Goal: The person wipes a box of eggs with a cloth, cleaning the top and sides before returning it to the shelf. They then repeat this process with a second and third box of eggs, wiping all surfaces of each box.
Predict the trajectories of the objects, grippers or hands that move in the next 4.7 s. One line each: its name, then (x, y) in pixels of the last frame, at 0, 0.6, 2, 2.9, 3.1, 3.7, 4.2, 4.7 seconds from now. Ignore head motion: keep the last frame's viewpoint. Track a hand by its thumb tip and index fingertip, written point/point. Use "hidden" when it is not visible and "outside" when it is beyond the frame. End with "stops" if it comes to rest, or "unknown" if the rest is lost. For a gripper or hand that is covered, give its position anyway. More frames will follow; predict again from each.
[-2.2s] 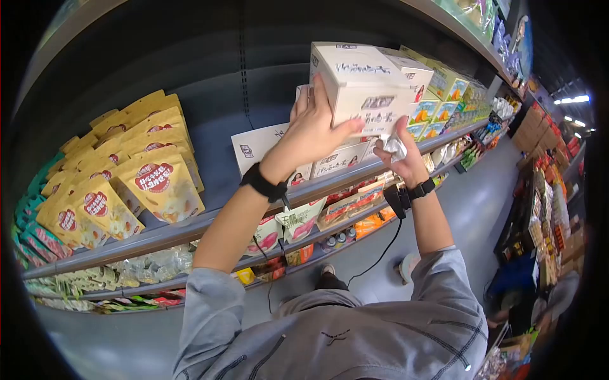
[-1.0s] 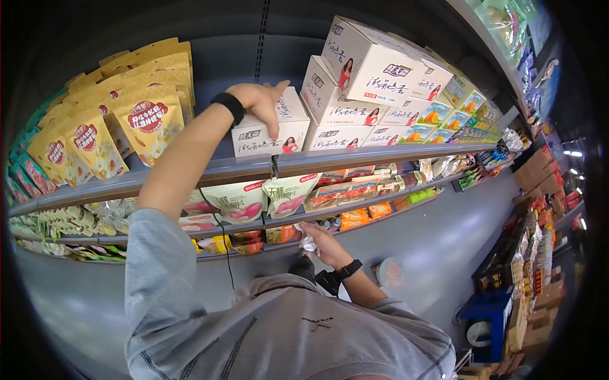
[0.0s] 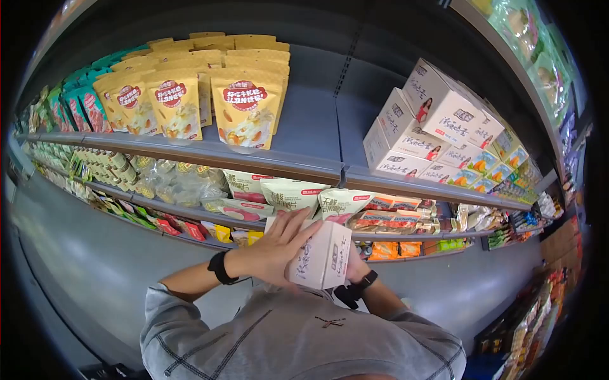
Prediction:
white egg box: (318, 255) (307, 257) (263, 279) (292, 280) (288, 276) (253, 311) (251, 311) (254, 300)
crumpled white cloth: (348, 266) (340, 277) (285, 236) (313, 242) (302, 244) (262, 249) (250, 248) (268, 238)
left hand: (295, 286)/(317, 220) (295, 285)/(287, 224) (271, 287)/(250, 236) (296, 291)/(292, 233) (290, 288)/(271, 231) (272, 303)/(224, 266) (273, 301)/(224, 263) (281, 295)/(240, 247)
right hand: (340, 227)/(313, 231) (333, 267)/(326, 266) (280, 240)/(270, 231) (308, 245)/(297, 241) (298, 247)/(284, 238) (264, 254)/(255, 248) (251, 252)/(246, 250) (267, 241)/(262, 237)

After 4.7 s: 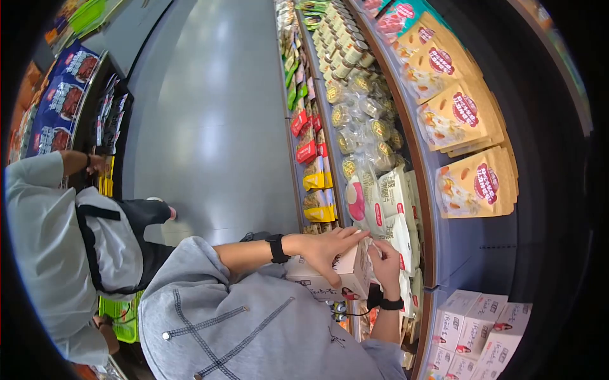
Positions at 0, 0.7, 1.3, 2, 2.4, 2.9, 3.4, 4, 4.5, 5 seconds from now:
white egg box: (333, 270) (326, 274) (329, 273) (333, 272) (339, 272) (329, 274) (322, 279) (328, 259) (338, 283) (339, 275)
crumpled white cloth: (372, 249) (363, 274) (368, 276) hidden hidden hidden (353, 288) (369, 295) (384, 301) (376, 296)
left hand: (333, 286)/(364, 230) (330, 286)/(369, 234) (333, 283)/(365, 251) (342, 261)/(357, 245) (349, 262)/(359, 249) (341, 261)/(349, 253) (338, 265)/(345, 260) (341, 239)/(345, 242) (367, 250)/(365, 260) (362, 244)/(365, 253)
right hand: (370, 249)/(371, 243) (360, 277)/(360, 265) (363, 277)/(367, 271) (329, 288)/(333, 277) (324, 289)/(326, 282) (347, 303)/(350, 297) (340, 292)/(348, 287) (331, 299)/(333, 293) (380, 299)/(389, 295) (368, 301)/(378, 298)

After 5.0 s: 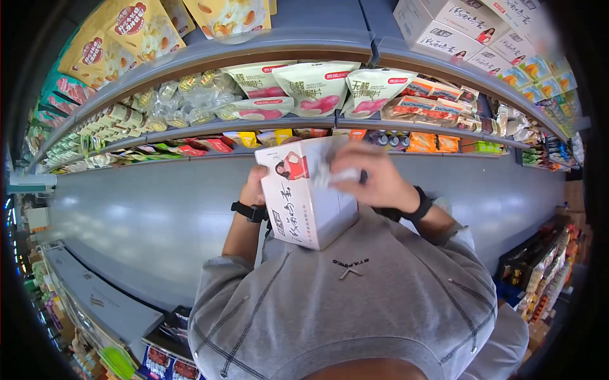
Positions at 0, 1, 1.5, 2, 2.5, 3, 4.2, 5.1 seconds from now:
white egg box: (306, 192) (304, 184) (297, 147) (308, 144) (299, 139) (362, 70) (430, 28) (430, 28)
crumpled white cloth: (331, 173) (352, 183) (326, 145) (343, 132) (361, 141) (415, 164) (439, 176) (439, 176)
left hand: (265, 168)/(293, 145) (261, 172)/(285, 154) (262, 135)/(293, 126) (269, 130)/(300, 120) (260, 137)/(294, 119) (347, 38)/outside unknown
right hand: (335, 184)/(334, 173) (351, 187)/(351, 176) (331, 156)/(331, 141) (346, 136)/(349, 122) (359, 144)/(359, 131) (416, 165)/(417, 156) (442, 176)/(445, 172) (441, 176)/(444, 171)

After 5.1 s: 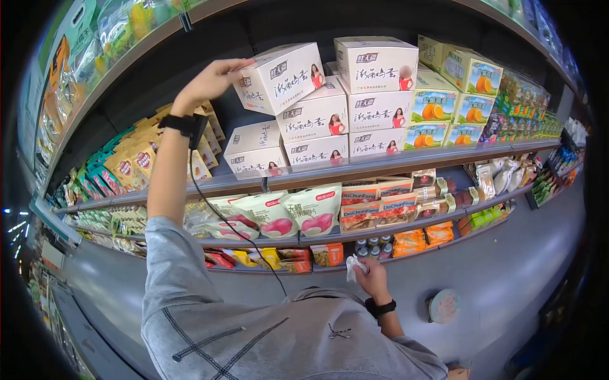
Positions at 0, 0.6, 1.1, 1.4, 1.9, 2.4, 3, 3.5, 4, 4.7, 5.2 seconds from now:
white egg box: (281, 78) (277, 79) (228, 100) (223, 124) (242, 124) stops
crumpled white cloth: (354, 268) (343, 273) (327, 282) (322, 281) (338, 275) (331, 277) (324, 290) (324, 293) (297, 293) (275, 261) (225, 297)
left hand: (246, 74)/(256, 62) (284, 75)/(273, 58) (215, 98)/(214, 70) (211, 131)/(211, 98) (223, 133)/(250, 88) (239, 129)/(220, 105) (246, 148)/(239, 143) (241, 147)/(238, 147) (235, 160)/(231, 150) (225, 325)/(228, 325) (246, 355)/(248, 355)
right hand: (356, 268)/(360, 262) (344, 274)/(349, 268) (330, 283)/(332, 276) (324, 281)/(326, 274) (339, 276)/(343, 269) (333, 278)/(337, 271) (326, 290)/(328, 282) (325, 292)/(328, 286) (298, 293)/(300, 286) (277, 259)/(277, 250) (224, 295)/(225, 287)

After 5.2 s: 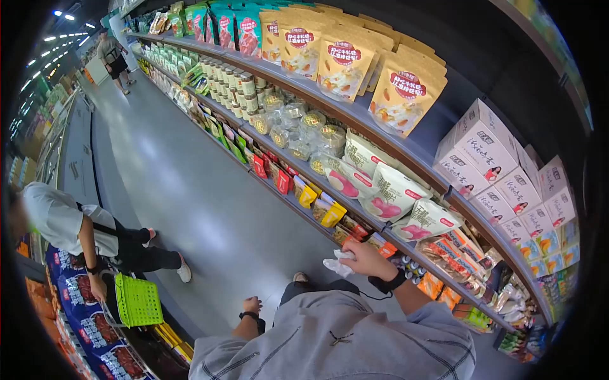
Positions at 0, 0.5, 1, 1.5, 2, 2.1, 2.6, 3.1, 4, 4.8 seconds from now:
white egg box: (521, 185) (521, 185) (521, 185) (521, 185) (521, 185) (521, 185) (521, 185) (522, 185) (529, 204) (527, 204)
crumpled white cloth: (339, 263) (387, 287) (410, 293) (488, 301) (520, 284) (513, 279) (503, 305) (481, 305) (454, 288) (450, 295)
left hand: (257, 296)/(257, 296) (293, 264)/(292, 265) (463, 213)/(462, 206) (542, 225)/(552, 206) (486, 319)/(485, 319) (484, 319)/(483, 318) (542, 220)/(549, 190) (526, 193)/(529, 160) (522, 219)/(536, 184) (538, 190)/(528, 192)
right hand: (341, 262)/(344, 252) (392, 287)/(390, 282) (413, 295)/(412, 291) (490, 303)/(492, 295) (526, 279)/(526, 276) (518, 279)/(519, 275) (509, 303)/(509, 300) (489, 301)/(487, 300) (462, 281)/(461, 277) (459, 287)/(458, 285)

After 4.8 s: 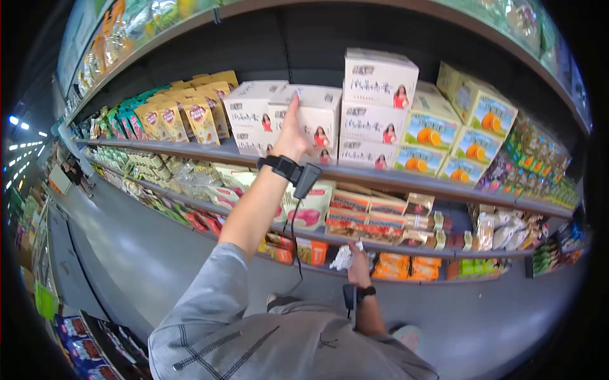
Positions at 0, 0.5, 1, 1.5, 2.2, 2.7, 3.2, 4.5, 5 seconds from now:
white egg box: (306, 118) (297, 134) (307, 268) (310, 281) (321, 278) (306, 287) (309, 291) (303, 288) (311, 288)
crumpled white cloth: (344, 256) (347, 253) (367, 238) (327, 261) (353, 264) (338, 260) (338, 275) (335, 289) hidden
left hand: (299, 97)/(316, 108) (279, 144)/(288, 141) (288, 264)/(292, 245) (300, 282)/(297, 257) (309, 284)/(304, 255) (294, 294)/(283, 269) (290, 274)/(283, 258) (286, 278)/(289, 257) (295, 277)/(297, 256)
right hand: (351, 244)/(350, 243) (355, 245)/(355, 239) (371, 237)/(373, 232) (329, 268)/(329, 259) (353, 264)/(354, 251) (336, 261)/(328, 258) (329, 279)/(322, 279) (334, 291)/(334, 284) (337, 276)/(335, 268)

